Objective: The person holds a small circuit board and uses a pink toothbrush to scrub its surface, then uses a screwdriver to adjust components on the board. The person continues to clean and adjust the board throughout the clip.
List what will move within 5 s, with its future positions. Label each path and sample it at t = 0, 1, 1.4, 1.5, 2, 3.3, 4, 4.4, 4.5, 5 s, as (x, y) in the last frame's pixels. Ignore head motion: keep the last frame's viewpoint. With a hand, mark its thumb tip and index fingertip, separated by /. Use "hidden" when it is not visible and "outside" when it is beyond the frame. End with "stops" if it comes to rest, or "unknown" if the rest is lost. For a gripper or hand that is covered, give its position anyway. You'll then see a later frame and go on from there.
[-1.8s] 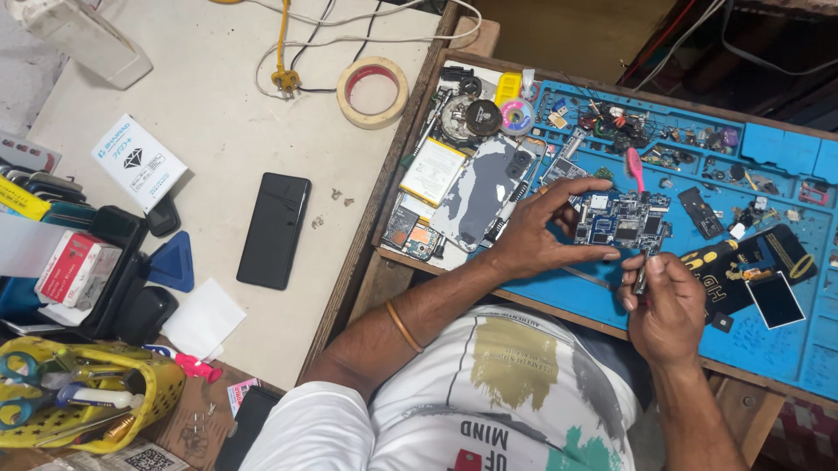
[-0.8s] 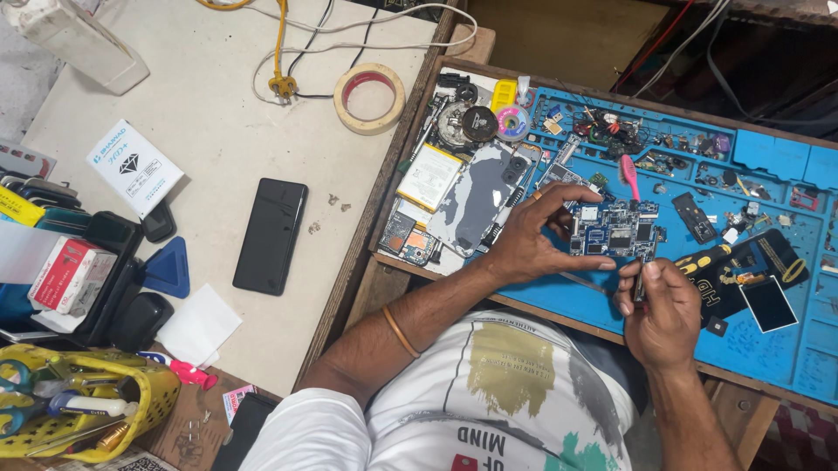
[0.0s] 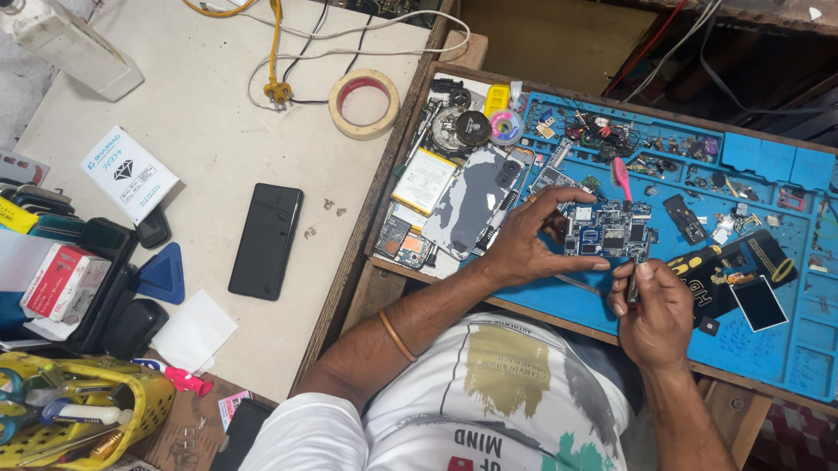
left hand: (597, 271)/(590, 201) (599, 275)/(599, 204) (597, 266)/(593, 188) (596, 263)/(590, 184) (595, 264)/(593, 192) stops

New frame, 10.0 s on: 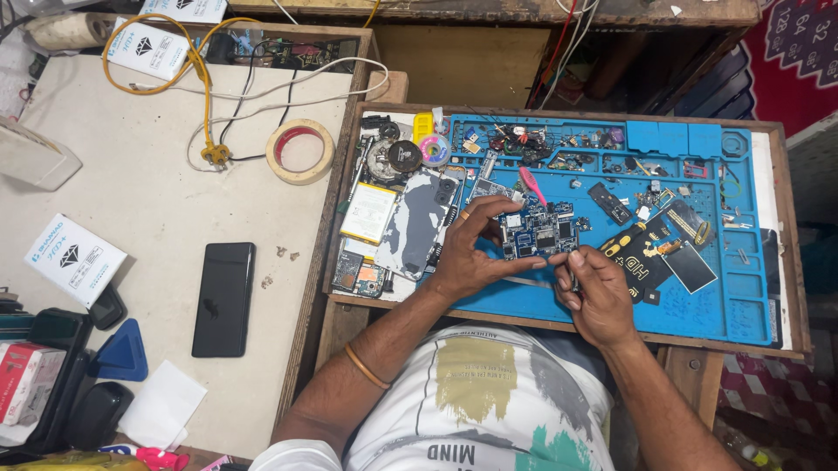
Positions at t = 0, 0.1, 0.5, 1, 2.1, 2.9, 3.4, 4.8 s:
blue circuit board: (540, 232) (540, 231) (538, 232) (540, 230) (537, 230) (537, 231) (537, 232) (522, 211)
left hand: (537, 268)/(520, 205) (538, 268)/(520, 203) (537, 269)/(518, 207) (539, 265)/(517, 203) (537, 267)/(507, 207) (537, 266)/(508, 208) (537, 269)/(518, 206) (526, 242)/(501, 188)

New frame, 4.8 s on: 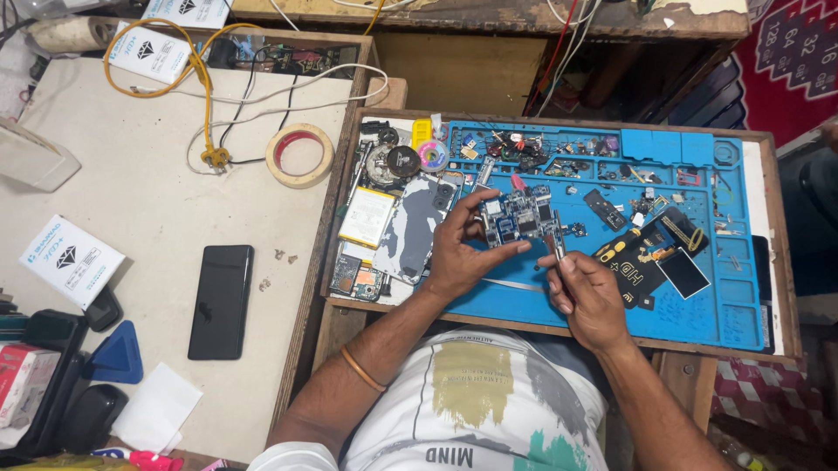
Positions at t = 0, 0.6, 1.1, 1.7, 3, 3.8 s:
blue circuit board: (519, 216) (518, 216) (519, 241) (516, 253) (495, 231) (465, 214)
pink toothbrush: (519, 182) (519, 182) (519, 182) (519, 182) (510, 250) (499, 254)
left hand: (522, 246)/(498, 192) (493, 222)/(502, 190) (479, 217)/(498, 234) (480, 264)/(509, 254) (461, 241)/(510, 196) (420, 194)/(492, 188)
right hand: (569, 261)/(543, 266) (571, 263)/(548, 276) (549, 287)/(531, 291) (544, 280)/(537, 273) (539, 296)/(536, 263) (533, 294)/(529, 266)

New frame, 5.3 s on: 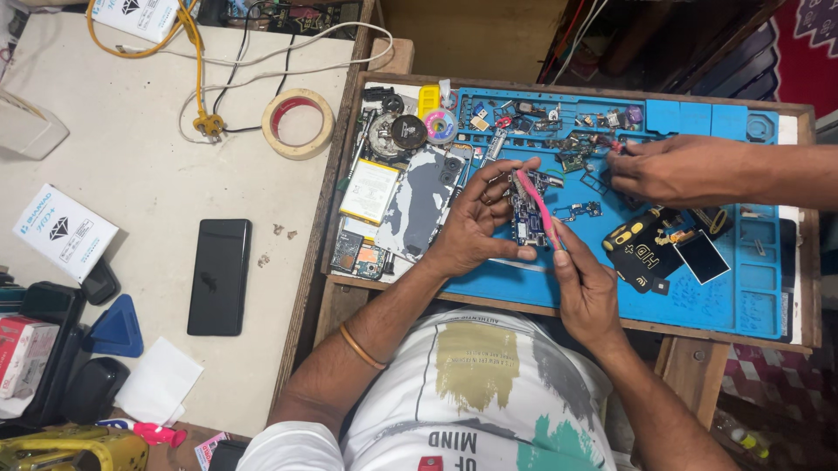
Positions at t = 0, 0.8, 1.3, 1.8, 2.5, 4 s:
blue circuit board: (528, 209) (511, 197) (495, 211) (488, 205) (484, 195) (508, 205)
pink toothbrush: (542, 212) (526, 230) (556, 209) (532, 218) (505, 237) (538, 215)
left hand: (528, 259)/(520, 164) (517, 246)/(510, 155) (457, 186)/(529, 189) (447, 176)/(521, 186) (443, 174)/(516, 178) (471, 214)/(529, 170)
right hand: (558, 255)/(557, 223) (550, 264)/(548, 232) (571, 252)/(573, 221) (554, 258)/(555, 226) (535, 269)/(533, 238) (558, 255)/(559, 223)

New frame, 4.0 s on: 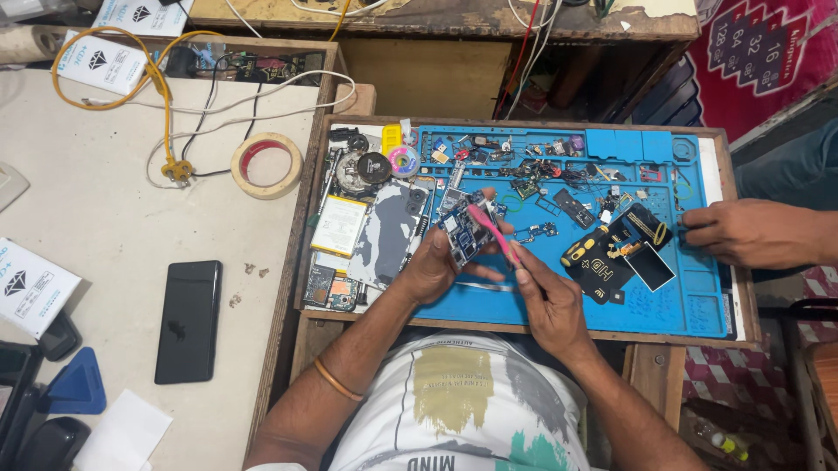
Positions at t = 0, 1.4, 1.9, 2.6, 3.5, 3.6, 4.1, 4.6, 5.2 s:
blue circuit board: (470, 229) (457, 213) (462, 217) (451, 218) (330, 169) (322, 159) (212, 167) (237, 176) (324, 155)
pink toothbrush: (499, 237) (492, 235) (489, 241) (478, 259) (517, 229) stops
black and yellow screwdriver: (588, 245) (588, 245) (588, 245) (588, 245) (588, 245) (588, 245) (573, 249) (549, 249) (549, 249)
left hand: (434, 239)/(488, 195) (441, 234)/(446, 177) (445, 237)/(453, 178) (406, 205)/(475, 194) (273, 191)/(353, 133) (262, 182)/(341, 131) (183, 193)/(251, 156) (174, 200)/(255, 164) (283, 170)/(336, 143)
right hand: (520, 273)/(519, 243) (508, 279)/(505, 245) (509, 282)/(503, 250) (506, 290)/(501, 260) (534, 278)/(528, 272) (572, 267)/(558, 251) (591, 268)/(584, 250) (466, 288)/(446, 270) (425, 287)/(403, 277)

